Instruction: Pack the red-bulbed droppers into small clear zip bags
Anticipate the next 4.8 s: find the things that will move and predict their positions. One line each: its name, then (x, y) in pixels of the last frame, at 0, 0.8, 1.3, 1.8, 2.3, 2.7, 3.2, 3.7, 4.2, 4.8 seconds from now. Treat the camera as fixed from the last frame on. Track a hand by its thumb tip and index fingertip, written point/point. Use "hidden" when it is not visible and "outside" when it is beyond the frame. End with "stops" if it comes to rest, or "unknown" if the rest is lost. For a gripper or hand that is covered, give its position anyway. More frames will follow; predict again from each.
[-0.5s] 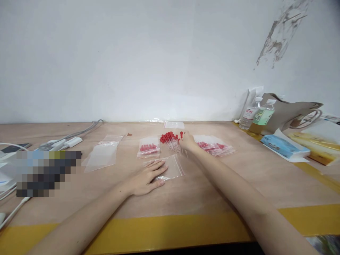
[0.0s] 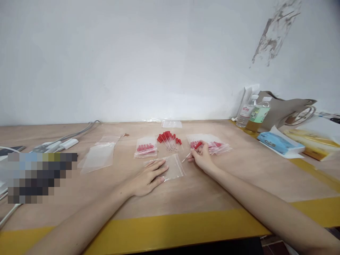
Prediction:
red-bulbed dropper: (190, 154) (188, 153) (183, 158) (178, 163) (175, 173) stops
red-bulbed dropper: hidden hidden hidden hidden hidden hidden (183, 143) (194, 152) (184, 160) (175, 171)
left hand: (164, 179)/(170, 166) (166, 179)/(169, 160) (166, 179)/(169, 160) (165, 178)/(168, 160) (163, 179)/(166, 167) (162, 180)/(170, 174) (162, 182)/(171, 175) (163, 182)/(171, 175) (163, 183)/(169, 164) (163, 183)/(170, 168)
right hand: (190, 149)/(199, 140) (191, 150)/(198, 146) (188, 156)/(192, 152) (182, 165)/(184, 160) (184, 171)/(183, 172) (189, 149)/(187, 149) (181, 142)/(184, 135) (193, 148)/(198, 142) (186, 160)/(190, 157) (184, 170)/(186, 171)

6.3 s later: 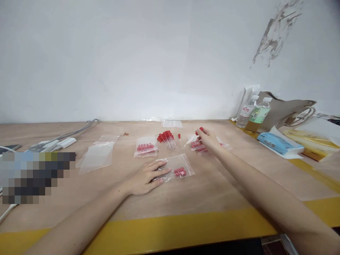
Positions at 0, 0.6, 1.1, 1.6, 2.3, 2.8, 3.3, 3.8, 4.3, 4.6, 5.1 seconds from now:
red-bulbed dropper: (195, 137) (188, 156) (177, 166) (174, 169) stops
red-bulbed dropper: (180, 140) (180, 140) (180, 140) (180, 140) (189, 137) (190, 154) (175, 165) (172, 166) stops
red-bulbed dropper: hidden hidden hidden hidden hidden hidden hidden hidden (174, 141) (176, 142) (193, 143)
right hand: (196, 130)/(197, 134) (194, 150)/(199, 149) (182, 164)/(182, 162) (186, 146)/(186, 148) (188, 137)/(192, 128) (191, 150)/(196, 147) (180, 160)/(182, 160) (183, 162)/(184, 163) (170, 140)/(174, 135) (173, 142)/(174, 140) (191, 147)/(192, 135)

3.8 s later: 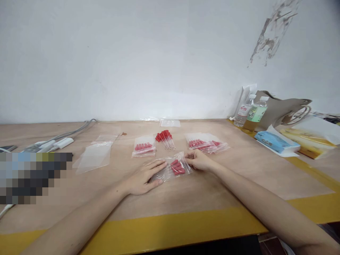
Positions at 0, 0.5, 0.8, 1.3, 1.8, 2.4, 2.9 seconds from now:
red-bulbed dropper: hidden (173, 140) (175, 141) (191, 142) (188, 149) (175, 161) (169, 163)
right hand: (181, 161)/(182, 163) (168, 139)/(173, 135) (172, 141)/(172, 139) (189, 147)/(191, 134) (188, 147)/(193, 141) (180, 160)/(179, 160) (175, 158)/(177, 159)

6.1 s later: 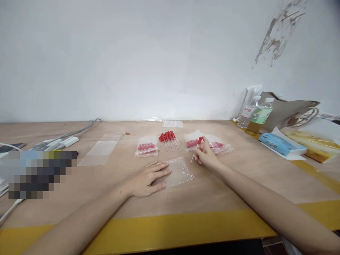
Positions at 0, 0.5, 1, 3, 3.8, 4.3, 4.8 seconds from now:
red-bulbed dropper: (196, 149) (191, 154) (185, 166) (176, 172) stops
red-bulbed dropper: hidden hidden hidden (190, 144) (188, 156) (180, 168) (175, 171)
right hand: (194, 150)/(201, 136) (190, 152)/(195, 146) (188, 167)/(190, 164) (190, 148)/(189, 144) (189, 154)/(193, 149) (185, 166)/(186, 164) (185, 145)/(184, 146)

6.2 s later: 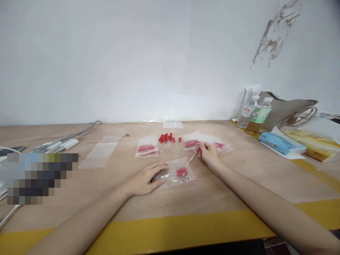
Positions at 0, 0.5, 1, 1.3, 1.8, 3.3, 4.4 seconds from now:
red-bulbed dropper: (193, 157) (185, 161) (178, 168) (174, 170) stops
red-bulbed dropper: (180, 145) (180, 145) (180, 145) (180, 145) (180, 145) (183, 165) (172, 167)
left hand: (163, 180)/(170, 168) (163, 180)/(170, 165) (163, 180)/(168, 163) (163, 180)/(168, 164) (164, 180)/(161, 176) (164, 180)/(171, 164) (164, 180)/(163, 172)
right hand: (198, 141)/(197, 146) (191, 151)/(194, 154) (188, 167)/(189, 165) (185, 167)/(184, 169) (183, 142)/(182, 143) (187, 165)/(190, 161) (185, 162)/(185, 164)

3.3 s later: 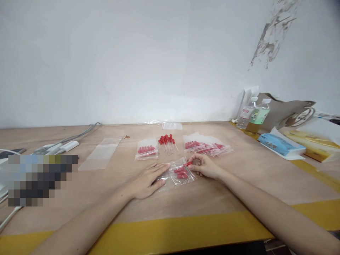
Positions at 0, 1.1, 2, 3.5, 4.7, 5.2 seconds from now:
small clear zip bag: (176, 174) (175, 173) (177, 174) (177, 173) (181, 172) (158, 146)
red-bulbed dropper: (183, 166) (173, 168) (173, 168) (173, 168) (177, 167) hidden
red-bulbed dropper: hidden hidden (190, 142) (188, 163) (176, 163) hidden
left hand: (165, 181)/(171, 166) (164, 181)/(163, 173) (164, 183)/(170, 169) (164, 183)/(172, 167) (162, 176)/(167, 160) (114, 153)/(99, 151)
right hand: (187, 167)/(190, 163) (185, 164)/(185, 165) (186, 143)/(191, 128) (192, 161)/(193, 158) (187, 160)/(184, 162) (160, 143)/(161, 142)

